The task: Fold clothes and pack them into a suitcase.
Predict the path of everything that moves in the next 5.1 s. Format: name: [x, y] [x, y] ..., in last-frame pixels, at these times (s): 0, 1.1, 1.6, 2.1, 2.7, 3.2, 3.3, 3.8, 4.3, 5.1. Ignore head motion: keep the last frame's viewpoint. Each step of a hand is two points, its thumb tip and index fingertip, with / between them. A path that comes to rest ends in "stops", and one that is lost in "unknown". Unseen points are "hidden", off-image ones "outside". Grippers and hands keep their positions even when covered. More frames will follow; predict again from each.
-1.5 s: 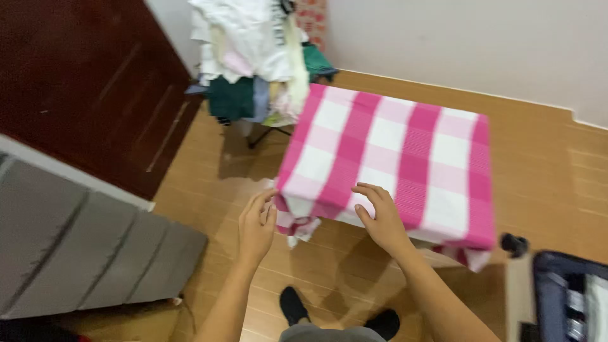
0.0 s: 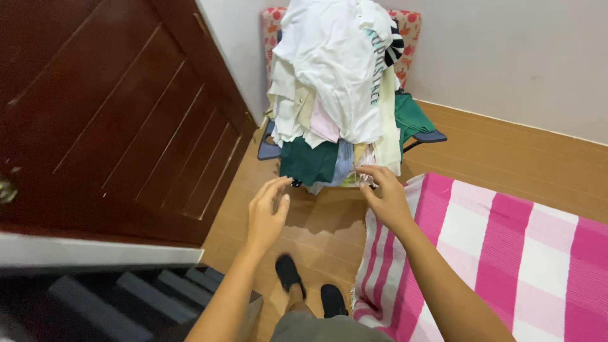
white T-shirt with teal lettering: [337, 62] [337, 62] [349, 90] [341, 96] [358, 121] [455, 188] [477, 210] [462, 323] outside outside
left hand: [285, 196]/[289, 180] [306, 97]/[307, 95] [318, 55]/[307, 41] [303, 49]/[298, 48] [328, 95]/[332, 83] [436, 169]/[461, 156] [451, 225]/[451, 203] outside outside [449, 291]/[436, 288]
right hand: [363, 186]/[358, 169] [352, 142]/[353, 129] [371, 96]/[378, 89] [387, 70]/[395, 67] [409, 140]/[404, 146] [466, 198]/[444, 199] [473, 217]/[456, 214] [411, 304]/[437, 315] outside outside

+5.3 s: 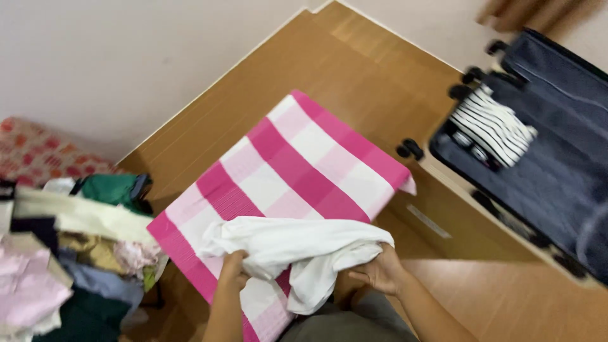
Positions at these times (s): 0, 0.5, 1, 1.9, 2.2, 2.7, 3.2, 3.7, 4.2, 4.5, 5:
white T-shirt with teal lettering: [302, 249] [257, 140] [245, 159] [288, 194] [289, 193] [294, 193] [288, 195] [289, 203] [250, 163] [208, 117] [278, 193]
left hand: [246, 251]/[244, 246] [185, 190]/[186, 181] [217, 264]/[207, 275] [257, 309]/[261, 315] [260, 289]/[234, 316] [245, 336]/outside [251, 335]/[260, 331] [270, 324]/[278, 333] [145, 265]/[148, 263] [41, 255]/[48, 243] [247, 331]/[259, 330]
right hand: [377, 233]/[347, 245] [344, 71]/[325, 85] [353, 128]/[339, 122] [386, 172]/[395, 157] [388, 165]/[393, 156] [390, 162]/[393, 158] [401, 168]/[411, 169] [406, 175]/[412, 178] [328, 71]/[324, 78] [322, 4]/[315, 4] [396, 143]/[396, 144]

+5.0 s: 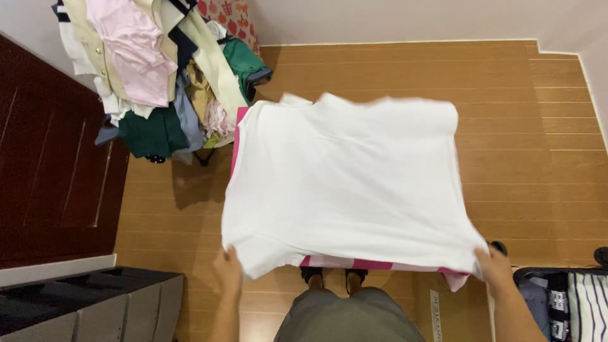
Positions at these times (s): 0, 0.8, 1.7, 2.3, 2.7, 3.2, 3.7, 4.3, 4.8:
white T-shirt with teal lettering: [344, 181] [348, 190] [348, 193] [359, 181] [356, 181] [355, 181] [350, 178] stops
left hand: [232, 248]/[239, 255] [219, 228]/[220, 230] [241, 132]/[234, 134] [248, 122]/[241, 112] [271, 108]/[258, 116] [254, 104]/[251, 107] [318, 110]/[313, 109] [306, 150]/[306, 131] [287, 186]/[280, 167]
right hand: [477, 244]/[474, 243] [458, 217]/[466, 231] [442, 135]/[449, 142] [458, 124]/[482, 119] [403, 120]/[411, 115] [404, 119]/[411, 116] [360, 118]/[363, 115] [366, 157]/[360, 140] [397, 197]/[399, 177]

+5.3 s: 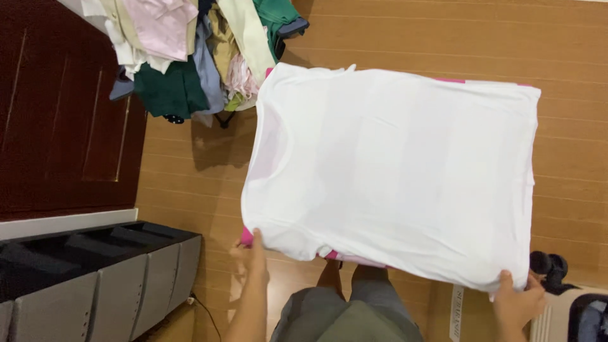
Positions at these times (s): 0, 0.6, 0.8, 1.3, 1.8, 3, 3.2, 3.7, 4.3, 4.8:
white T-shirt with teal lettering: [391, 173] [390, 167] [388, 171] [387, 170] [391, 158] [396, 157] [395, 159] [384, 160] [378, 164] [373, 161]
left hand: [258, 231]/[244, 240] [276, 252]/[278, 251] [274, 259]/[271, 255] [265, 247]/[269, 246] [266, 181]/[258, 173] [295, 176]/[287, 155] [257, 197]/[241, 191] [245, 207]/[246, 199] [245, 199]/[240, 192] [248, 201]/[245, 193]
right hand: [503, 273]/[528, 281] [517, 274]/[526, 277] [524, 275]/[536, 280] [522, 280]/[518, 278] [537, 233]/[525, 234] [470, 205]/[475, 187] [371, 209]/[373, 202] [323, 206]/[328, 196] [300, 180]/[315, 166] [304, 166]/[319, 160]

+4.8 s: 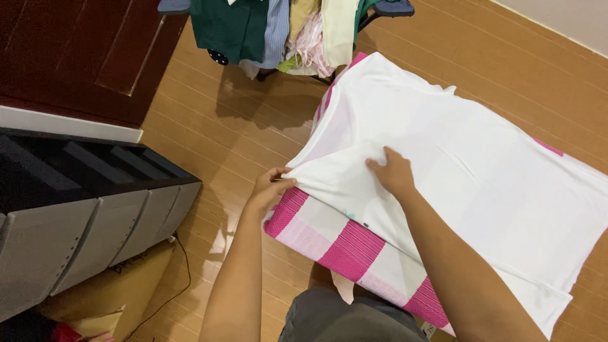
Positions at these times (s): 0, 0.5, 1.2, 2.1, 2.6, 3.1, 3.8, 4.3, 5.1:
white T-shirt with teal lettering: [448, 190] [445, 191] [455, 192] [466, 193] [468, 195] [459, 192] [458, 186] [467, 181] [464, 186]
left hand: [292, 179]/[290, 167] [288, 173]/[277, 161] [335, 162]/[324, 163] [345, 164]/[337, 173] [395, 186]/[397, 176] [407, 196]/[403, 189] [410, 195]/[406, 190] [446, 244]/[457, 217] [430, 172]/[440, 146]
right hand: [365, 164]/[382, 163] [372, 189]/[388, 176] [389, 206]/[398, 198] [392, 207]/[398, 201] [416, 223]/[430, 216] [457, 255]/[465, 247] [565, 298]/[574, 288] [464, 259]/[480, 236] [581, 189]/outside

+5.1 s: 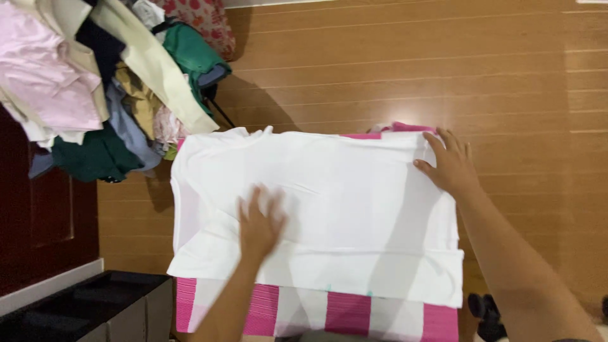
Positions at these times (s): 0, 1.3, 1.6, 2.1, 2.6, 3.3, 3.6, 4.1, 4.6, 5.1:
white T-shirt with teal lettering: [318, 211] [323, 234] [321, 235] [322, 239] [326, 242] [317, 241] [322, 232] [306, 240] [306, 235] [310, 234]
left hand: [285, 215]/[277, 190] [206, 202]/[205, 199] [209, 201]/[208, 197] [196, 226]/[201, 223] [197, 234]/[204, 233] [174, 217]/[176, 212] [204, 183]/[201, 194] [181, 184]/[184, 182] [186, 247]/[188, 244] [200, 171]/[196, 176]
right hand: [418, 159]/[429, 132] [451, 228]/[453, 224] [454, 239]/[452, 231] [466, 237]/[462, 233] [465, 250]/[461, 244] [275, 232]/[271, 220] [252, 243]/[243, 226] [265, 211]/[270, 203] [254, 241]/[255, 222] [266, 193]/[268, 182]

